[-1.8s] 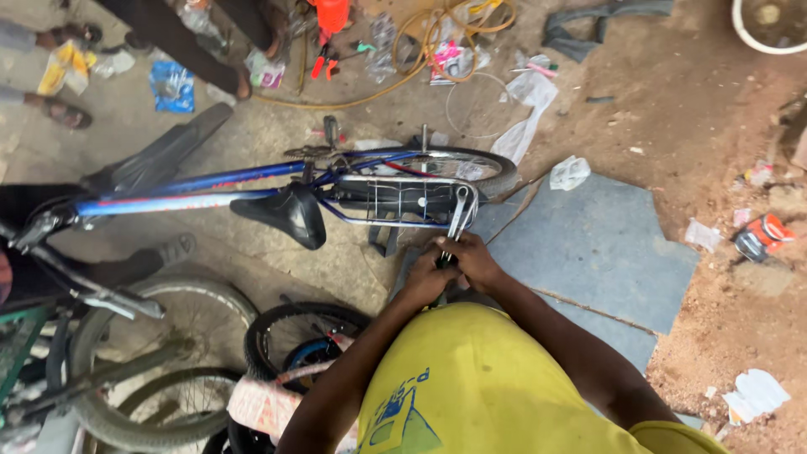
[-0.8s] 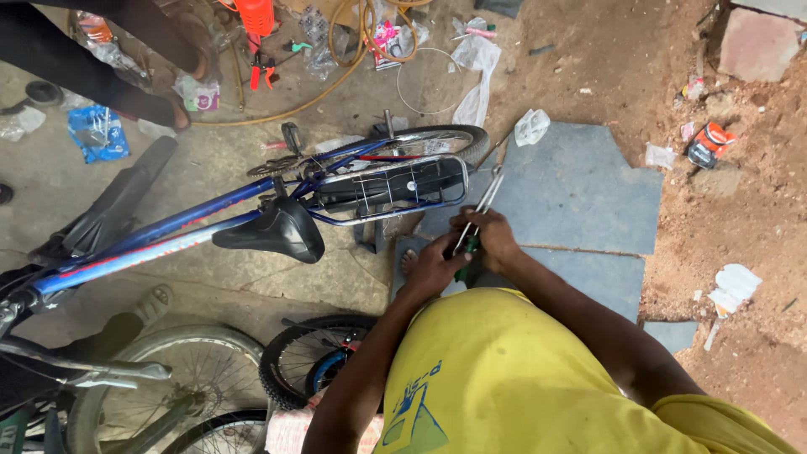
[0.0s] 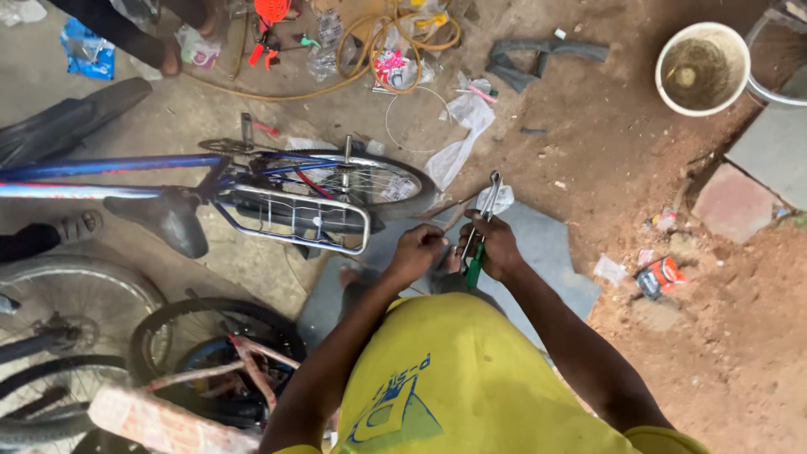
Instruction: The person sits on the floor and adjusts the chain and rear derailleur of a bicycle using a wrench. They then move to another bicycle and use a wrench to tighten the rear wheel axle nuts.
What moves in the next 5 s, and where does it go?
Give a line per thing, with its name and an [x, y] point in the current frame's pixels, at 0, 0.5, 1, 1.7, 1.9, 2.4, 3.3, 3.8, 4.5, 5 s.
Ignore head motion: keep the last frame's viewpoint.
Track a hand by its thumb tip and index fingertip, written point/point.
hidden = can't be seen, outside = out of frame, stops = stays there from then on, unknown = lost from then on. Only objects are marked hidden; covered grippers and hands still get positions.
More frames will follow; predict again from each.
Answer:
small pink and orange child's bicycle: [271, 13] [271, 13] [271, 13] [271, 13] [271, 13] [271, 13] [271, 13] [271, 13] [271, 13] outside
bunch of wrenches and green screwdriver: [480, 227] [508, 189] [520, 138] [557, 55] [551, 48] outside outside outside outside outside
left hand: [445, 241]/[443, 236] [480, 194]/[479, 193] [489, 147]/[488, 147] [513, 91]/[511, 94] [506, 73]/[502, 78] outside/[464, 1] outside outside outside outside
right hand: [476, 216]/[467, 214] [505, 175]/[493, 174] [519, 132]/[508, 128] [542, 55]/[535, 58] [534, 35]/[525, 42] outside outside outside outside outside

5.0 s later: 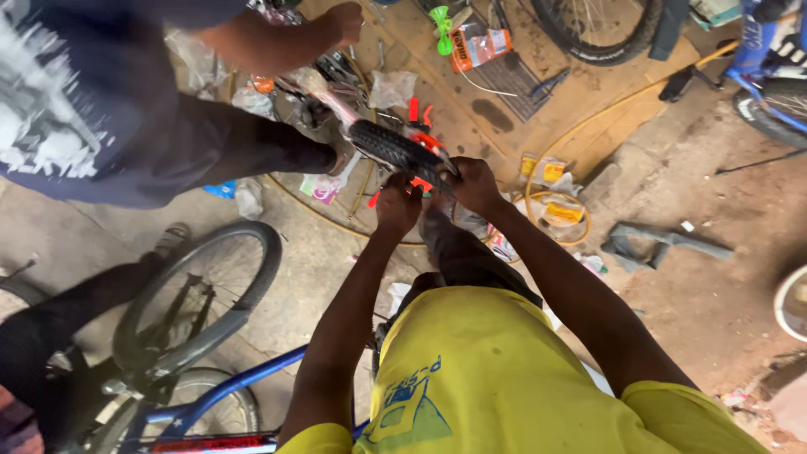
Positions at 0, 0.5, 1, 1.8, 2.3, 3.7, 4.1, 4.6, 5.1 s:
small pink and orange child's bicycle: [353, 120] [333, 105] [331, 103] [341, 120] [338, 109] [520, 86] [552, 50] [555, 66] [555, 66]
bunch of wrenches and green screwdriver: [454, 174] [453, 166] [459, 167] [440, 143] [460, 126] [710, 153] [717, 116] [607, 185] [537, 312]
left hand: [419, 187]/[412, 178] [384, 178]/[377, 171] [302, 117]/[293, 124] [290, 94]/[272, 96] [302, 82]/[287, 88] [515, 52]/[494, 53] [445, 120]/[433, 114] [430, 128]/[420, 127] [500, 157]/[495, 149]
right hand: [443, 176]/[442, 169] [412, 178]/[420, 135] [414, 171]/[426, 141] [405, 134]/[409, 114] [424, 127]/[432, 102] [664, 115]/[669, 114] [672, 84]/[676, 78] [602, 174]/[593, 174] [560, 299]/[548, 294]

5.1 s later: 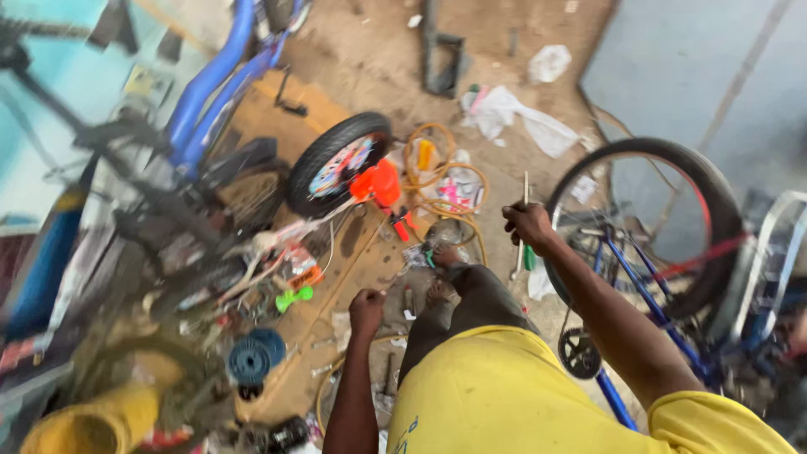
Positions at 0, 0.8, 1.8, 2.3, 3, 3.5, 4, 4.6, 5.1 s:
blue bicycle with rear rack: [643, 347] [643, 347] [643, 347] [643, 347] [679, 421] [673, 417] [658, 388] [651, 343] [654, 297]
bunch of wrenches and green screwdriver: [525, 227] [605, 392] outside outside outside outside outside outside outside
left hand: [385, 291]/[378, 293] [454, 306]/[445, 302] [596, 325]/[590, 308] outside [783, 390]/[805, 360] [773, 381]/[785, 356] [755, 359]/[779, 333] [794, 262]/[762, 259] outside/[800, 211]
right hand: [506, 209]/[505, 216] [598, 374]/[590, 376] outside outside/[673, 453] outside outside outside outside outside

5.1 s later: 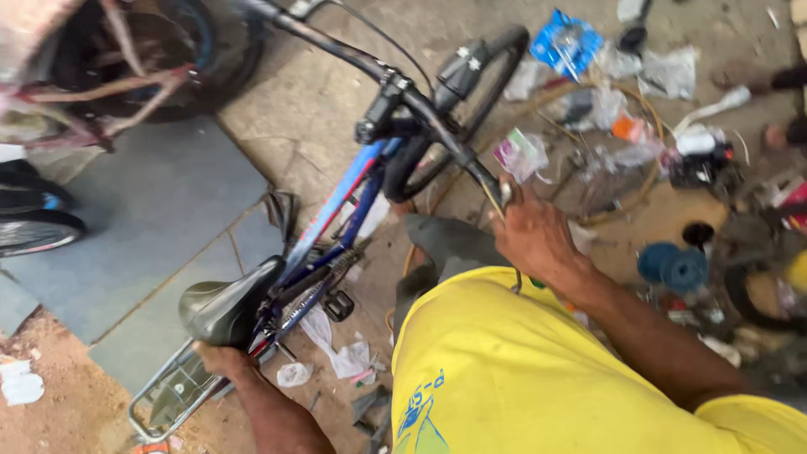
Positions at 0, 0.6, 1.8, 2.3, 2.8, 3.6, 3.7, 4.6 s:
blue bicycle with rear rack: [322, 240] [354, 240] [572, 151] [660, 117] [651, 150] [630, 183] [625, 188] [577, 208]
bunch of wrenches and green screwdriver: [511, 227] [541, 254] outside outside outside outside outside [774, 57]
left hand: [191, 335]/[200, 319] [208, 342]/[220, 318] [420, 223]/[420, 215] [531, 179]/[518, 175] [570, 220]/[550, 212] [560, 294]/[559, 292] [557, 295]/[562, 292] [520, 315]/[527, 309]
right hand: [493, 215]/[503, 176] [526, 240]/[540, 205] outside outside outside [792, 80]/[793, 76] [791, 80]/[794, 75] [748, 55]/[748, 62]

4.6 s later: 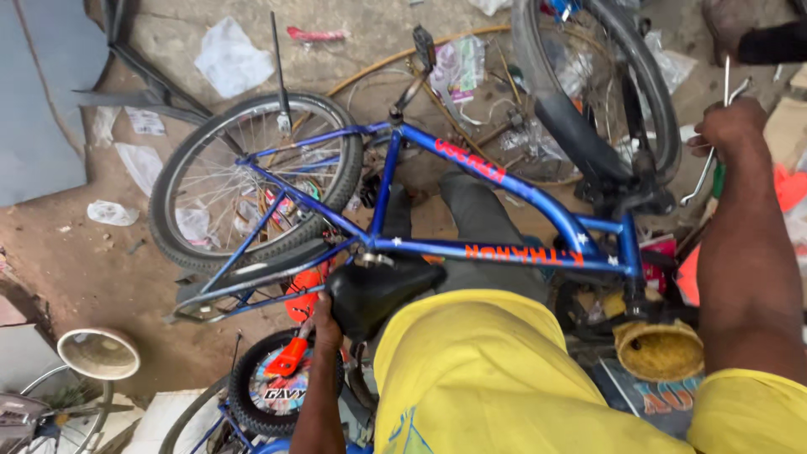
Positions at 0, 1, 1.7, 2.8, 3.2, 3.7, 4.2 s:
blue bicycle with rear rack: [441, 202] [431, 198] [445, 214] [461, 136] [464, 124] [457, 117] [457, 117]
bunch of wrenches and green screwdriver: [716, 139] [643, 126] [657, 139] [666, 174] [669, 187] [591, 225] [468, 208]
left hand: [320, 291]/[338, 283] [294, 196]/[285, 212] [282, 206]/[270, 216] [330, 104]/[326, 100] [337, 119]/[334, 115] [377, 214]/[375, 204] [385, 243]/[380, 230]
right hand: [698, 121]/[693, 128] [620, 107]/[622, 120] [633, 142]/[646, 137] [684, 143]/[707, 132] [698, 151]/[705, 144] [583, 206]/[583, 203] [472, 219]/[464, 209]

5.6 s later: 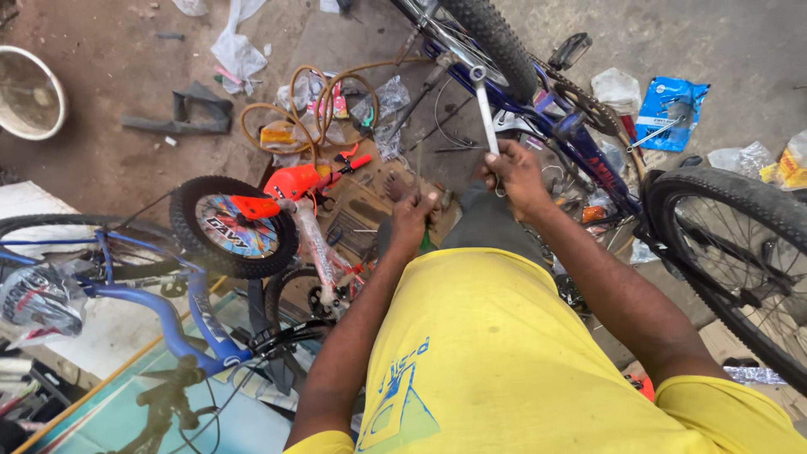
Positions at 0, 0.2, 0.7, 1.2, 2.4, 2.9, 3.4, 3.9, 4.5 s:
bunch of wrenches and green screwdriver: [420, 208] [389, 195] [342, 151] [314, 63] outside outside outside outside outside
silver ring wrench: [488, 126] [437, 135] [360, 166] [325, 59] outside outside outside outside outside
left hand: [433, 200]/[435, 207] [401, 182]/[403, 199] [351, 149]/[358, 157] [330, 53]/[330, 68] outside outside outside outside outside
right hand: [490, 158]/[487, 154] [445, 173]/[442, 161] [366, 188]/[363, 177] [342, 92]/[336, 88] outside outside outside outside outside

